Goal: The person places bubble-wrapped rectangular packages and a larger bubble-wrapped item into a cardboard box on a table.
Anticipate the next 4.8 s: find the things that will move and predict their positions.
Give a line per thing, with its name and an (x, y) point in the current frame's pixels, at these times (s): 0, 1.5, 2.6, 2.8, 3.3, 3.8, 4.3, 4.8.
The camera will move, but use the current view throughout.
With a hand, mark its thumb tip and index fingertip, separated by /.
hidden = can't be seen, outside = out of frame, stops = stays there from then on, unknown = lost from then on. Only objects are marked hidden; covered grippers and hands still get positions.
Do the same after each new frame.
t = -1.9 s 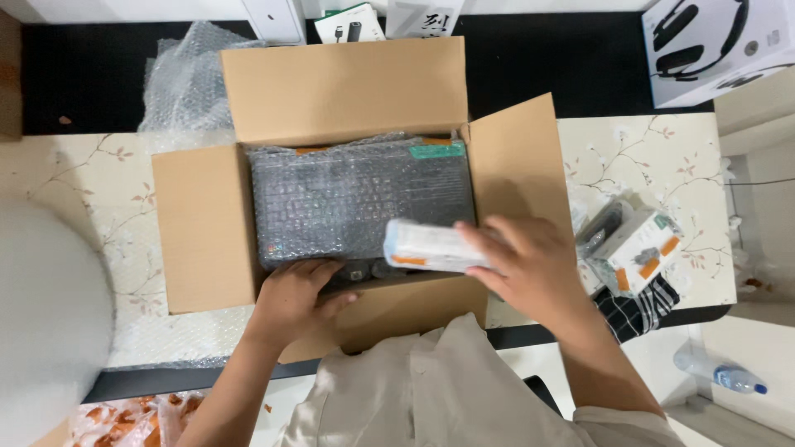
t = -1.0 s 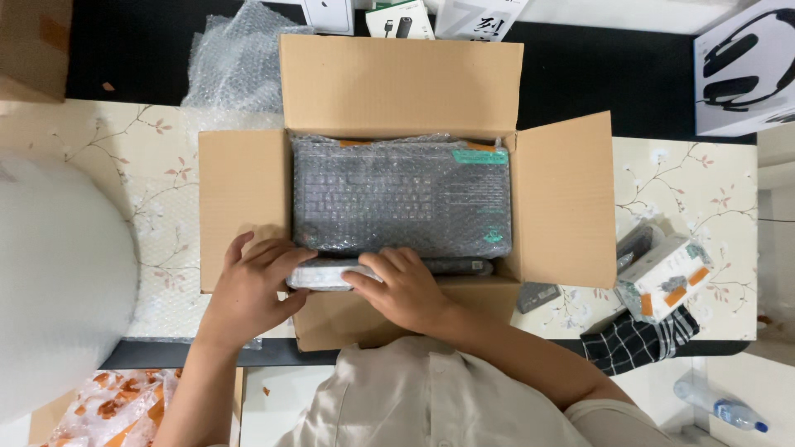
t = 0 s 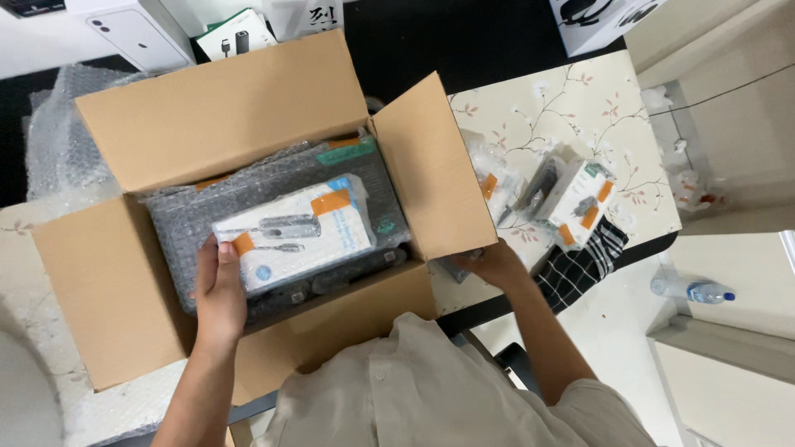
white and blue bubble-wrapped package: (294, 232) (81, 272) (81, 291) (107, 289) (126, 283) (170, 281) (184, 216) (218, 226)
small dark bubble-wrapped package with orange tape: (457, 264) (207, 231) (243, 335) (233, 329) (231, 316) (363, 167) (360, 173) (408, 175)
left hand: (228, 242)/(226, 230) (14, 357)/(21, 332) outside/(7, 334) (12, 357)/(30, 330) (37, 351)/(51, 324) (77, 320)/(80, 292) (194, 283)/(144, 287) (196, 292)/(194, 298)
right hand: (454, 260)/(476, 244) (214, 196)/(187, 173) (250, 349)/(222, 331) (235, 339)/(211, 316) (234, 321)/(217, 301) (371, 158)/(366, 148) (362, 185)/(377, 159) (421, 177)/(416, 175)

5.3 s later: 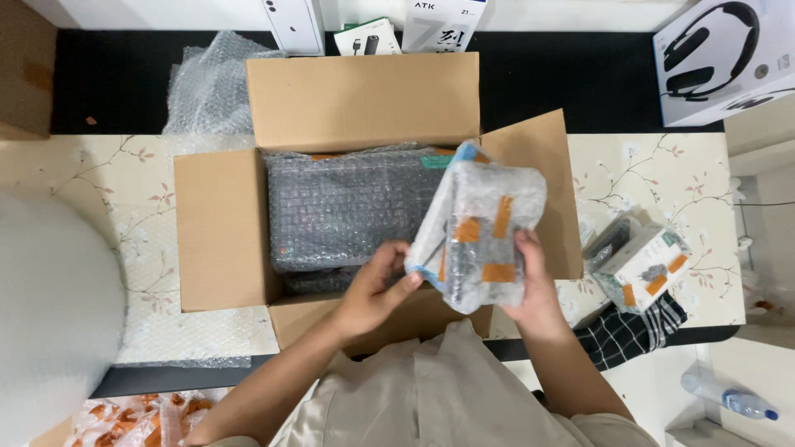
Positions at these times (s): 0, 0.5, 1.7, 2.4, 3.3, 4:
white and blue bubble-wrapped package: (442, 221) (532, 198) (436, 167) (456, 193) (447, 209) (452, 207)
small dark bubble-wrapped package with orange tape: (492, 236) (585, 220) (390, 186) (394, 217) (385, 196) (395, 194)
large bubble-wrapped keyboard box: (370, 209) (375, 209) (121, 185) (180, 206) (155, 200) (154, 211)
left hand: (423, 277)/(413, 253) (380, 262)/(398, 213) (28, 258)/(50, 190) (109, 248)/(128, 216) (84, 260)/(100, 223) (74, 271)/(89, 231)
right hand: (518, 227)/(511, 209) (617, 220)/(597, 201) (395, 205)/(406, 183) (428, 215)/(419, 179) (352, 218)/(394, 190) (352, 222)/(374, 166)

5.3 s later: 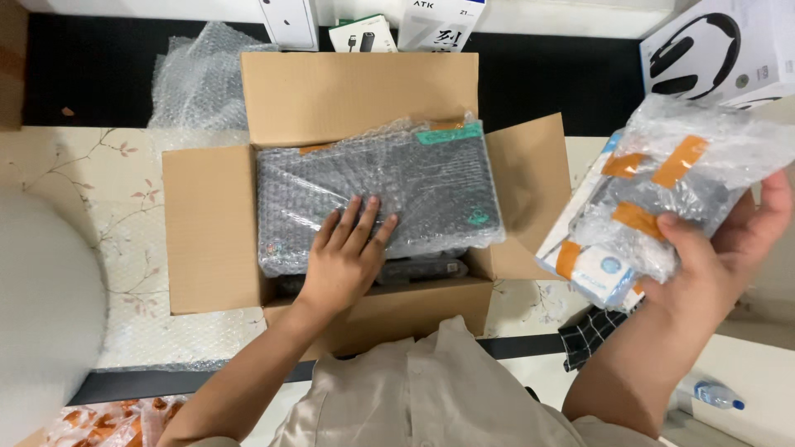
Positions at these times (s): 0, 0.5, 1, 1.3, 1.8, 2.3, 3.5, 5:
white and blue bubble-wrapped package: (596, 230) (554, 237) (476, 238) (439, 230) (520, 170) (572, 175) (536, 161) (536, 161)
small dark bubble-wrapped package with orange tape: (677, 186) (612, 197) (510, 204) (462, 191) (613, 147) (628, 160) (575, 149) (575, 149)
left hand: (378, 238)/(393, 218) (379, 233)/(395, 216) (374, 256)/(393, 214) (379, 265)/(395, 215) (389, 258)/(390, 209) (393, 256)/(395, 205) (228, 243)/(168, 219) (220, 314)/(280, 271)
right hand: (660, 218)/(762, 168) (606, 230)/(684, 169) (508, 233)/(563, 172) (461, 208)/(502, 163) (561, 201)/(630, 156) (627, 164)/(620, 159) (519, 272)/(514, 235) (496, 315)/(484, 297)

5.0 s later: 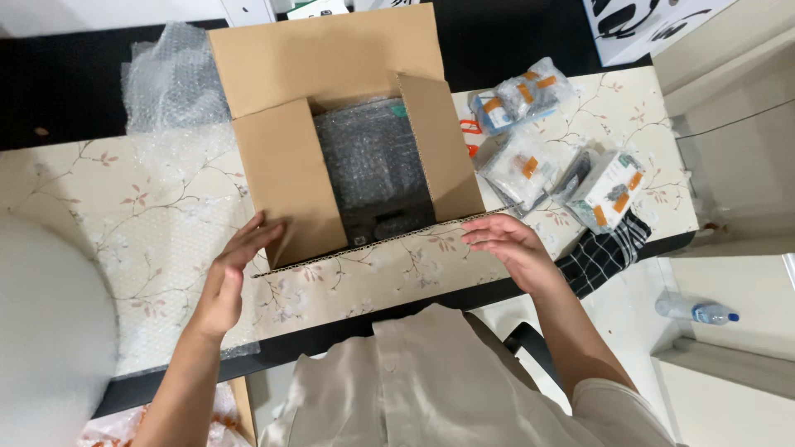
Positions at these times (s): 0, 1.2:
left hand: (235, 265)/(283, 228) (302, 252)/(282, 241)
right hand: (492, 243)/(478, 228) (474, 183)/(458, 172)

